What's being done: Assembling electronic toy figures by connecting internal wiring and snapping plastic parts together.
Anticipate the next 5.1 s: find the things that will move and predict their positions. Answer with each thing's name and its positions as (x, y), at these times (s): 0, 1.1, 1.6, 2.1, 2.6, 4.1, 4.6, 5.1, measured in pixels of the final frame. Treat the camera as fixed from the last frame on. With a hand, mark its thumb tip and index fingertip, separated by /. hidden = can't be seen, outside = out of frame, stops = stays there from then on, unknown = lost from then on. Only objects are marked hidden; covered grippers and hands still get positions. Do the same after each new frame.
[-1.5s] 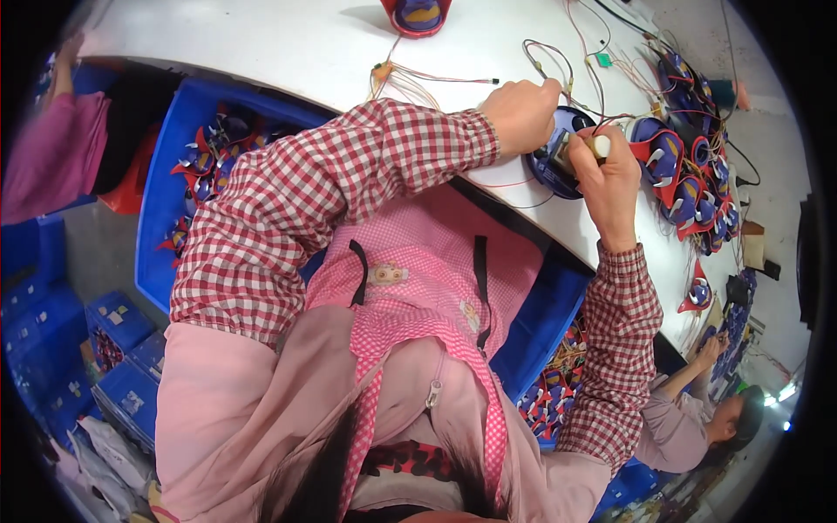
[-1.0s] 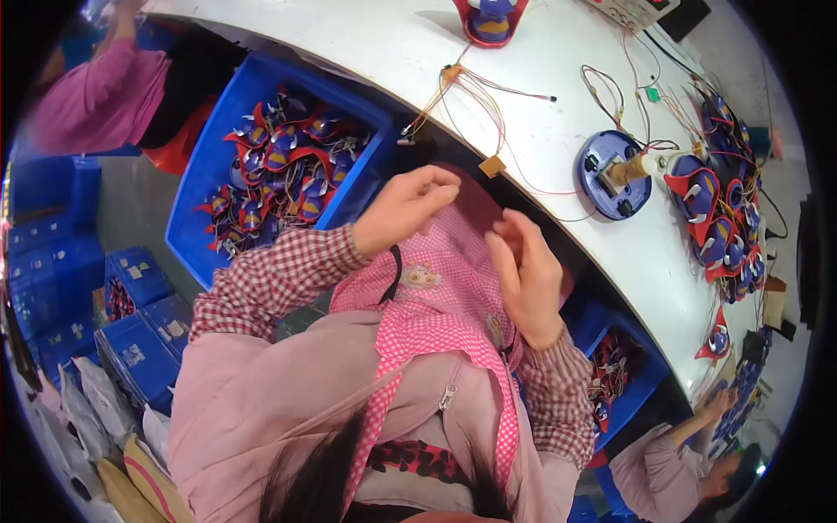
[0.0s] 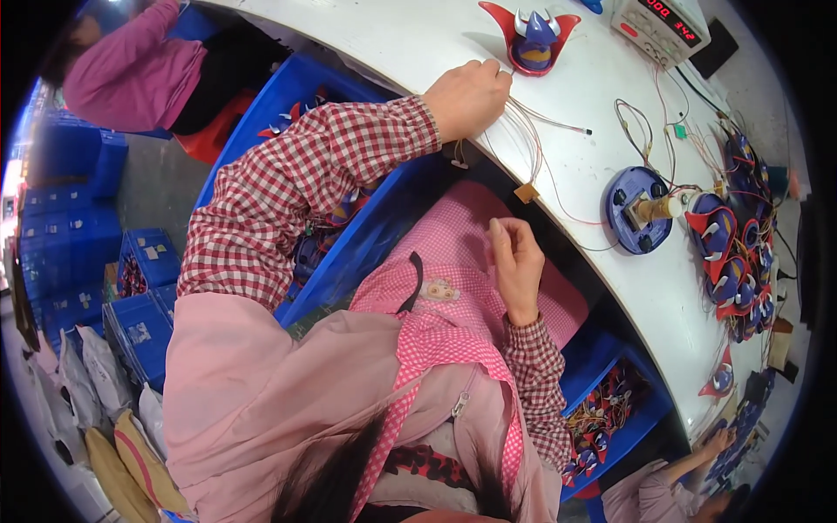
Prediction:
wire harness with small circuit boards: (521, 141) (500, 150) (501, 151) (504, 144) (508, 146) (512, 146) (512, 151) (516, 156)
left hand: (499, 97)/(494, 86) (463, 173)/(462, 155) (487, 201)/(495, 211) (517, 198)/(504, 215) (513, 203)/(505, 218) (527, 202)/(520, 219) (525, 204)/(520, 220) unknown
right hand: (493, 228)/(495, 227) (535, 199)/(516, 204) (530, 196)/(517, 193) (527, 221)/(535, 209) (524, 224)/(531, 215) (537, 220)/(541, 214) stops

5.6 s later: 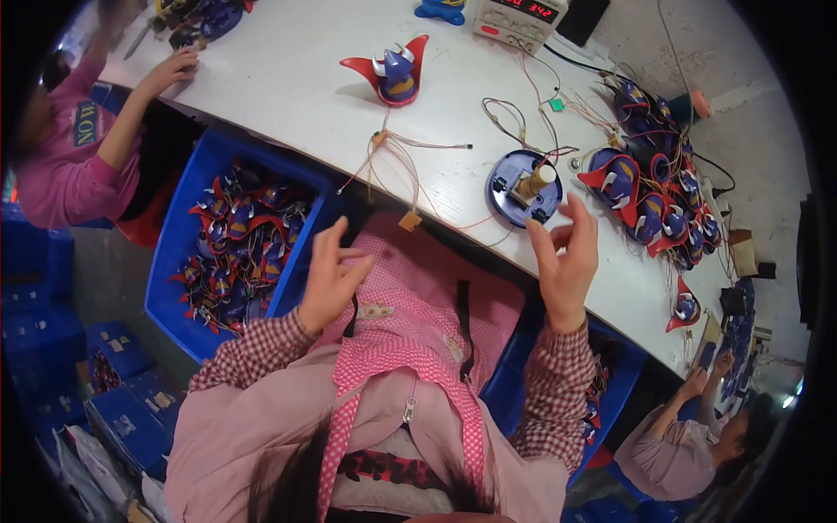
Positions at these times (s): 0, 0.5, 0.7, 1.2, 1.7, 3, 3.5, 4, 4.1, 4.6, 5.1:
purple horned toy head with red collar: (395, 76) (395, 76) (395, 76) (395, 76) (409, 77) (339, 174) (217, 294) (249, 314) (254, 317) hidden hidden
round blue toy base: (523, 190) (519, 185) (522, 182) (526, 195) (526, 195) (348, 242) (243, 325) hidden hidden hidden hidden
wire harness with small circuit boards: (392, 174) (392, 174) (392, 174) (392, 174) (379, 148) hidden hidden hidden hidden hidden hidden
wooden-handled battery test probe: (532, 183) (539, 182) (533, 193) (600, 237) (594, 232) stops
left hand: (380, 258)/(371, 228) (514, 228)/(510, 151) (517, 228)/(511, 152) (446, 196)/(421, 145) (418, 94)/(380, 78) (347, 236)/(335, 166) (217, 307)/(217, 289) (261, 351)/(243, 324) (248, 349)/(232, 320) (585, 187)/(581, 150) (591, 206)/(594, 145)
right hand: (528, 224)/(556, 203) (517, 179)/(535, 174) (524, 184)/(537, 180) (601, 225)/(607, 228) (387, 147)/(400, 138) (440, 171)/(444, 133) (353, 260)/(352, 244) (348, 283)/(352, 259) (387, 276)/(392, 250) (671, 192)/(667, 186) (598, 145)/(595, 141)

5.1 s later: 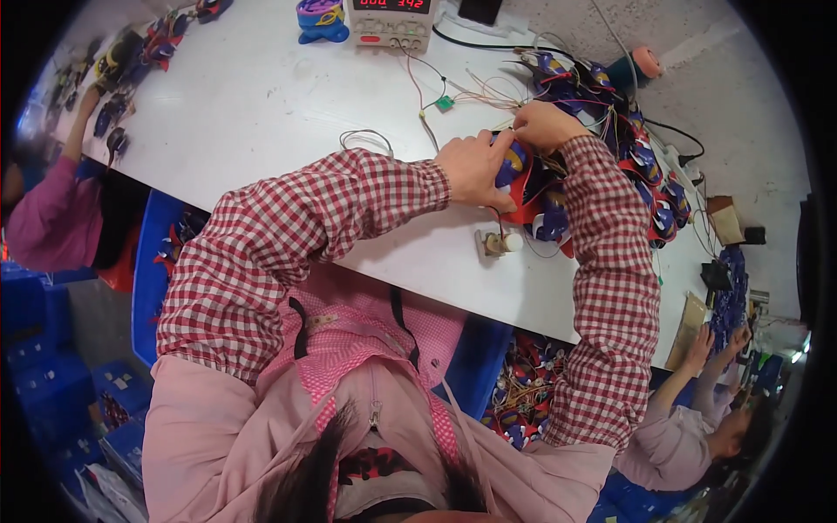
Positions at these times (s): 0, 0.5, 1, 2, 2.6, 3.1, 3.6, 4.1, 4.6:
purple horned toy head with red collar: (511, 167) (535, 144) (591, 58) (341, 150) outside (284, 53) (296, 124) (292, 139) (292, 139)
round blue toy base: hidden (563, 106) (732, 149) (621, 144) (633, 124) (569, 154) (638, 77) (585, 123) (617, 144)
wire harness with circuit boards and speaker: hidden hidden (506, 130) (383, 173) (326, 129) (344, 98) (367, 112) (370, 152) (370, 152)
left hand: (506, 208)/(505, 137) (514, 175)/(544, 107) (557, 77)/(585, 17) (318, 130)/(381, 91) (298, 28)/outside (275, 68)/(314, 9) (284, 134)/(319, 94) (369, 88)/(376, 68) (462, 116)/(470, 118)
right hand: (516, 133)/(515, 128) (580, 135)/(578, 117) (735, 181)/(732, 183) (658, 159)/(659, 164) (661, 147)/(662, 150) (600, 161)/(603, 151) (657, 109)/(654, 103) (617, 137)/(610, 121) (648, 164)/(644, 144)

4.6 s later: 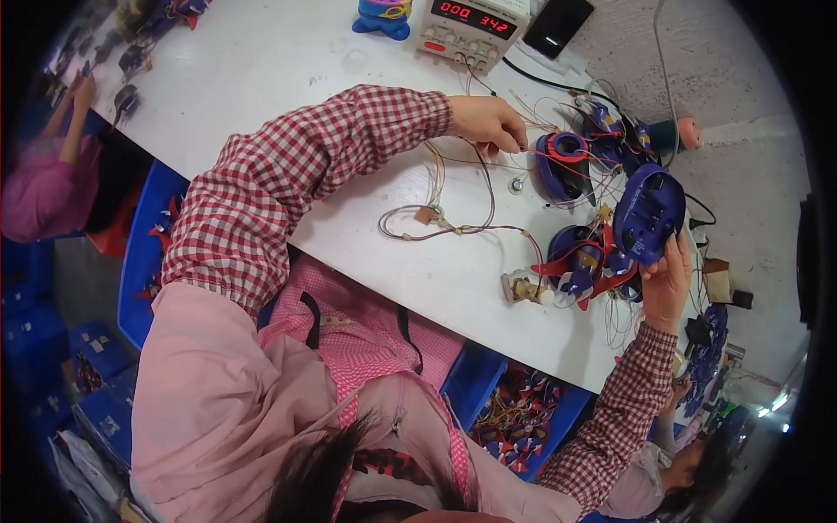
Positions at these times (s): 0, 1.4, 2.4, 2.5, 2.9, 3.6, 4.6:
wooden-handled battery test probe: (527, 290) (527, 290) (527, 290) (527, 290) (527, 290) (527, 290) (442, 218)
purple horned toy head with red collar: (341, 145) (341, 145) (223, 123) (255, 119) (312, 89) (293, 97) (293, 97)
round blue toy base: (649, 214) (637, 155) (434, 280) (400, 270) (384, 257) (381, 239) (398, 217)
wire harness with circuit boards and speaker: (433, 186) (433, 186) (201, 204) (228, 185) (224, 169) stops
left hand: (513, 153)/(518, 154) (354, 170)/(324, 108) (210, 125)/(251, 89) (246, 116)/(285, 97) (306, 100)/(332, 97) (380, 213)/(377, 189) (378, 201)/(375, 184)
right hand: (670, 241)/(671, 220) (679, 205)/(667, 183) (496, 308)/(487, 285) (445, 288)/(440, 269) (417, 267)/(414, 251) (516, 317)/(542, 305) (449, 213)/(459, 203)

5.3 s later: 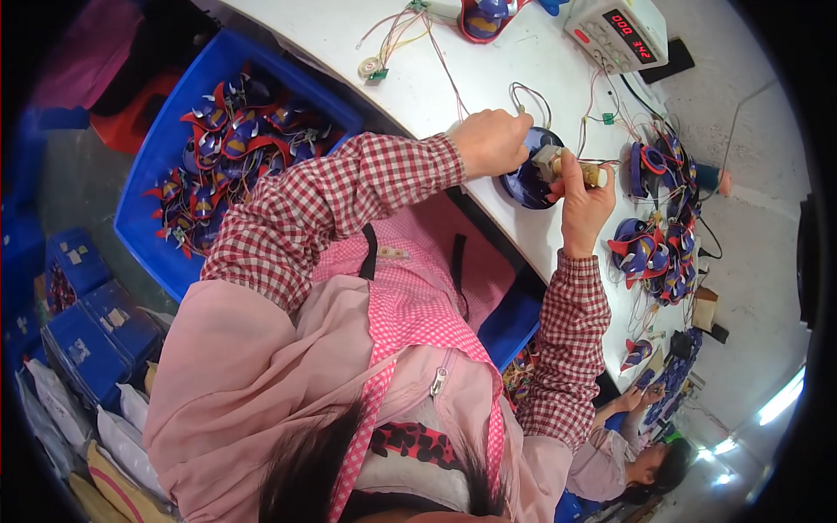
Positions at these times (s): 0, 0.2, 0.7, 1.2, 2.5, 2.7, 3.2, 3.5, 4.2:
wooden-handled battery test probe: (570, 169) (564, 173) (547, 171) (563, 192) (556, 190) stops
round blue toy base: (532, 170) (533, 170) (532, 169) (545, 187) stops
wire harness with circuit boards and speaker: (392, 42) (392, 42) (392, 42) (392, 42) (414, 85) (420, 83) (428, 86) (425, 87) (419, 84)
left hand: (518, 144)/(523, 127) (517, 146)/(522, 129) (515, 146)/(521, 126) (387, 93)/(385, 65) (397, 52)/(402, 35) (416, 43)/(419, 28) (427, 46)/(426, 32) (411, 45)/(406, 23) (405, 116)/(410, 121)
right hand: (567, 156)/(576, 166) (557, 161)/(569, 170) (535, 164)/(555, 170) (563, 202)/(580, 203) (426, 145)/(433, 125) (439, 135)/(446, 125) (466, 115)/(457, 120) (467, 114)/(459, 119) (458, 105)/(449, 111)

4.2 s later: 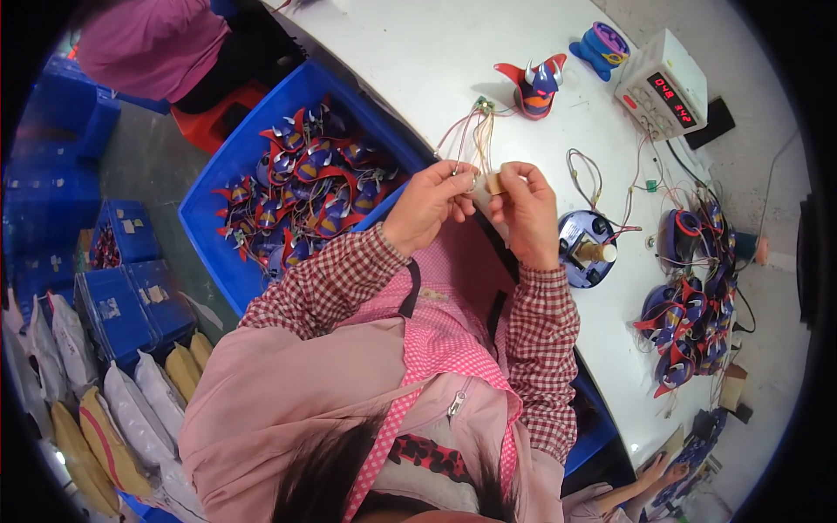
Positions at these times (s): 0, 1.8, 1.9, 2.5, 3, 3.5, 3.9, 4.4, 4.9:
wooden-handled battery test probe: (594, 251) (594, 251) (594, 251) (594, 251) (594, 251) (594, 251) (599, 252) (650, 278) (640, 280)
left hand: (465, 169)/(470, 174) (476, 187)/(473, 188) (476, 187)/(473, 188) (478, 187)/(475, 186) (479, 186)/(476, 186) (460, 195)/(446, 154) (562, 282)/(584, 208) (570, 281)/(592, 208) (514, 132)/(498, 80)
right hand: (513, 164)/(505, 168) (482, 210)/(485, 199) (482, 210)/(486, 200) (482, 208)/(487, 199) (484, 208)/(488, 200) (519, 280)/(540, 268) (577, 247)/(604, 231) (652, 263)/(649, 267) (638, 278)/(645, 273)

